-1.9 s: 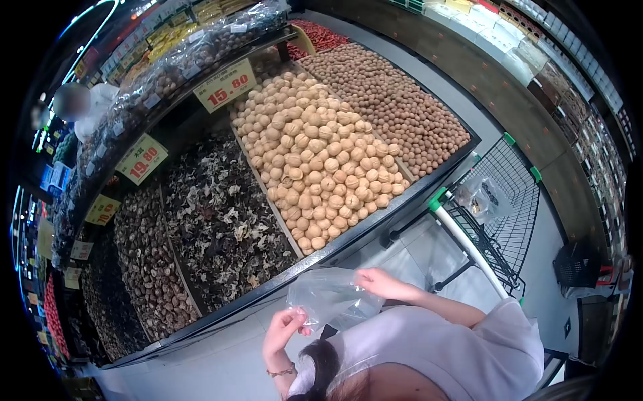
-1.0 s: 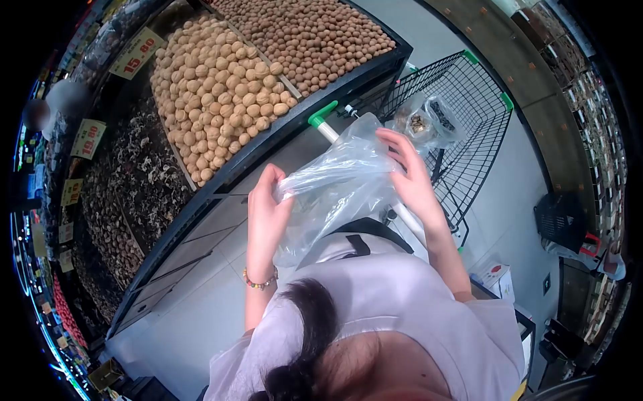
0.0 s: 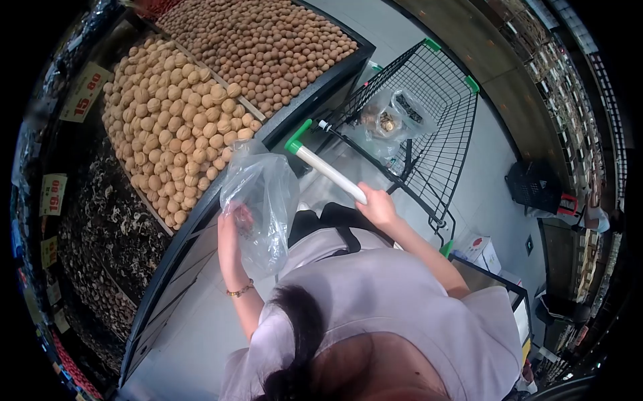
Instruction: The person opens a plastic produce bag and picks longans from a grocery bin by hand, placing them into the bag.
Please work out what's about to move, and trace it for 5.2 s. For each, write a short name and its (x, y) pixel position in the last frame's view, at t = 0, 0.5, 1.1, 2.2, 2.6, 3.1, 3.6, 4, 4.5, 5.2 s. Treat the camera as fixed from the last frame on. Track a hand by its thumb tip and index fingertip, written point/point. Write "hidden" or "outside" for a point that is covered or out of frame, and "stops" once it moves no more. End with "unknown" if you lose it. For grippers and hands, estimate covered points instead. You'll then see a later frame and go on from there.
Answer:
clear plastic produce bag: (259, 206) (294, 169) (320, 138) (196, 238) (205, 229) (211, 204) (190, 192) (205, 157) (206, 103) (241, 67)
shopping cart with green trim: (404, 140) (421, 130) (440, 104) (439, 82) stops
walnut: (234, 90) (234, 90) (234, 90) (228, 84) (192, 76) hidden hidden hidden hidden hidden
left hand: (231, 202)/(245, 209) (287, 170)/(287, 170) (304, 148)/(291, 144) (183, 274)/(183, 269) (188, 258)/(187, 253) (190, 227)/(190, 226) (183, 221)/(177, 218) (172, 195)/(177, 184) (167, 137)/(173, 132) (199, 83)/(203, 89)
right hand: (358, 201)/(361, 193) (402, 184)/(402, 176) (429, 159)/(427, 146) (234, 92)/(224, 86) (195, 80)/(187, 68) (186, 102)/(170, 91) (212, 53)/(203, 34) (252, 44)/(254, 27) (326, 17)/(330, 11) (323, 31)/(322, 18)

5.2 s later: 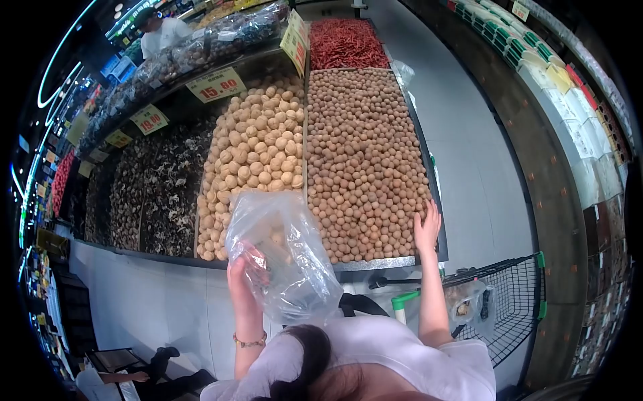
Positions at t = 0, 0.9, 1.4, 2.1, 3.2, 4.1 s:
clear plastic produce bag: (282, 256) (285, 256) (283, 255) (292, 235) (297, 190) (271, 226)
handful of longans: hidden hidden hidden (355, 166) (323, 191) hidden
left hand: (237, 257)/(249, 245) (245, 251)/(259, 242) (241, 250)/(257, 242) (267, 239)/(259, 221) (296, 173)/(295, 166) (213, 192)/(228, 191)
right hand: (417, 215)/(427, 201) (354, 182)/(362, 166) (347, 179)/(351, 160) (349, 169)/(350, 162) (309, 173)/(305, 176) (309, 173)/(294, 170)

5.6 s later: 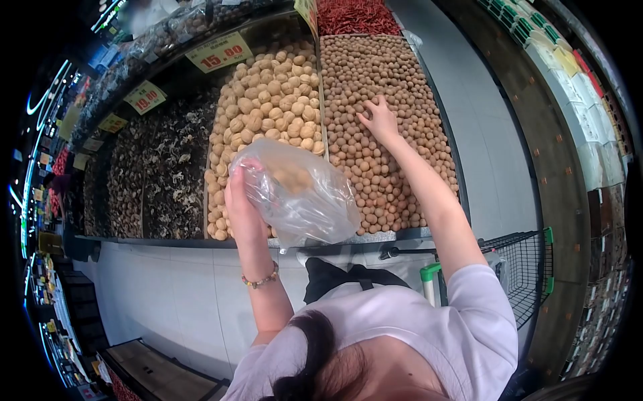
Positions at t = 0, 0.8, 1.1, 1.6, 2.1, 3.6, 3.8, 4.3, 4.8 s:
clear plastic produce bag: (296, 192) (310, 186) (323, 157) (330, 162) (309, 174) (319, 177) (323, 175) (328, 158) (318, 167)
handful of longans: (370, 108) (369, 109) (354, 131) (311, 144) hidden hidden hidden hidden hidden
handful of longans: hidden hidden hidden hidden hidden (358, 109) (371, 99) (374, 91) (298, 144)
left hand: (233, 167)/(255, 165) (266, 151)/(274, 141) (291, 117)/(294, 109) (284, 136)/(289, 123) (271, 152)/(271, 141) (297, 191)/(268, 168) (310, 192)/(284, 171) (317, 167)/(309, 149) (280, 169)/(291, 164)
right hand: (359, 115)/(364, 106) (371, 86)/(362, 88) (342, 115)/(331, 123) (304, 152)/(296, 136) (358, 226)/(350, 214) (349, 112)/(352, 104) (362, 92)/(364, 89) (383, 76)/(368, 70) (296, 152)/(288, 125)

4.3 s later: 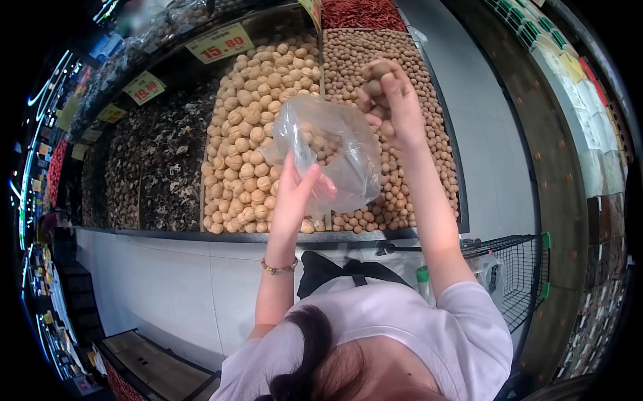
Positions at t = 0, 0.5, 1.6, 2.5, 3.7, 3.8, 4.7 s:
clear plastic produce bag: (327, 155) (316, 165) (322, 168) (326, 168) (330, 166) (330, 165) (336, 160)
handful of longans: (377, 88) (296, 140) hidden hidden hidden hidden hidden
handful of longans: hidden hidden (383, 123) (392, 119) (395, 107) (379, 122) hidden
left hand: (315, 165)/(307, 145) (276, 166)/(288, 161) (274, 176)/(289, 168) (283, 174)/(303, 170) (289, 174)/(308, 170) (291, 174)/(310, 172) (304, 171)/(311, 158)
right hand: (386, 74)/(371, 66) (293, 148)/(286, 120) (372, 132)/(377, 118) (400, 106)/(393, 104) (389, 100)/(389, 93) (362, 130)/(360, 122) (373, 153)/(387, 130)

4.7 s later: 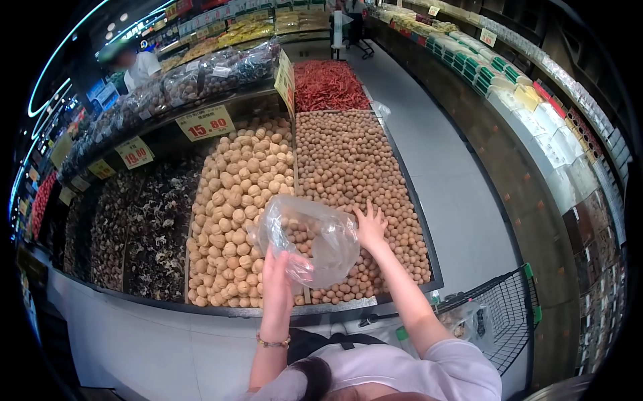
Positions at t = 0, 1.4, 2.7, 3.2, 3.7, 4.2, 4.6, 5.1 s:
clear plastic produce bag: (309, 239) (311, 243) (307, 246) (306, 245) (307, 242) (304, 236) (302, 238) (296, 246)
handful of longans: hidden (357, 209) (353, 204) (350, 201) (357, 189) (328, 208) (291, 229) hidden
left hand: (283, 249)/(288, 238) (283, 255)/(286, 241) (277, 260)/(277, 241) (279, 258)/(282, 242) (280, 252)/(283, 239) (287, 241)/(290, 223) (274, 245)/(275, 228) (258, 258)/(261, 239)
right hand: (344, 230)/(355, 207) (352, 210)/(355, 205) (342, 213)/(348, 196) (345, 206)/(345, 200) (348, 186)/(348, 185) (319, 204)/(317, 205) (286, 229)/(277, 221) (314, 186)/(320, 157)

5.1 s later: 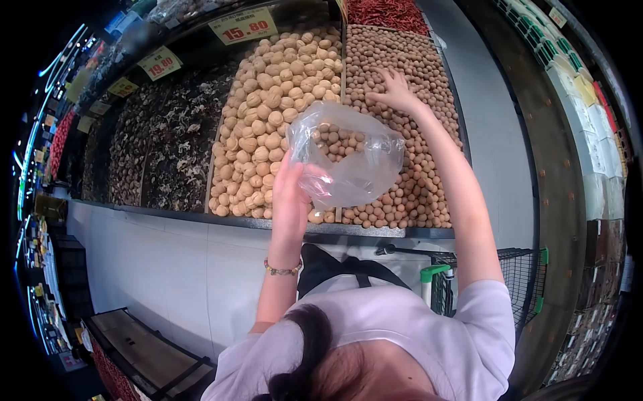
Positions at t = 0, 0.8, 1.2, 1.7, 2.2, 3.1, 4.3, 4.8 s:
clear plastic produce bag: (345, 155) (347, 156) (349, 157) (350, 158) (358, 149) (355, 152) (363, 150) (361, 152)
handful of longans: hidden (379, 102) (380, 104) (395, 91) (359, 139) hidden hidden hidden
left hand: (299, 164)/(304, 143) (300, 168)/(305, 147) (303, 170)/(308, 148) (307, 172)/(310, 151) (325, 159)/(330, 140) (311, 161)/(315, 138) (329, 159)/(331, 137) (321, 162)/(323, 140)
right hand: (366, 97)/(376, 68) (369, 108)/(373, 93) (374, 110)/(376, 101) (387, 86)/(391, 81) (349, 146)/(349, 141) (418, 136)/(432, 127) (393, 139)/(402, 123) (396, 130)/(402, 120)

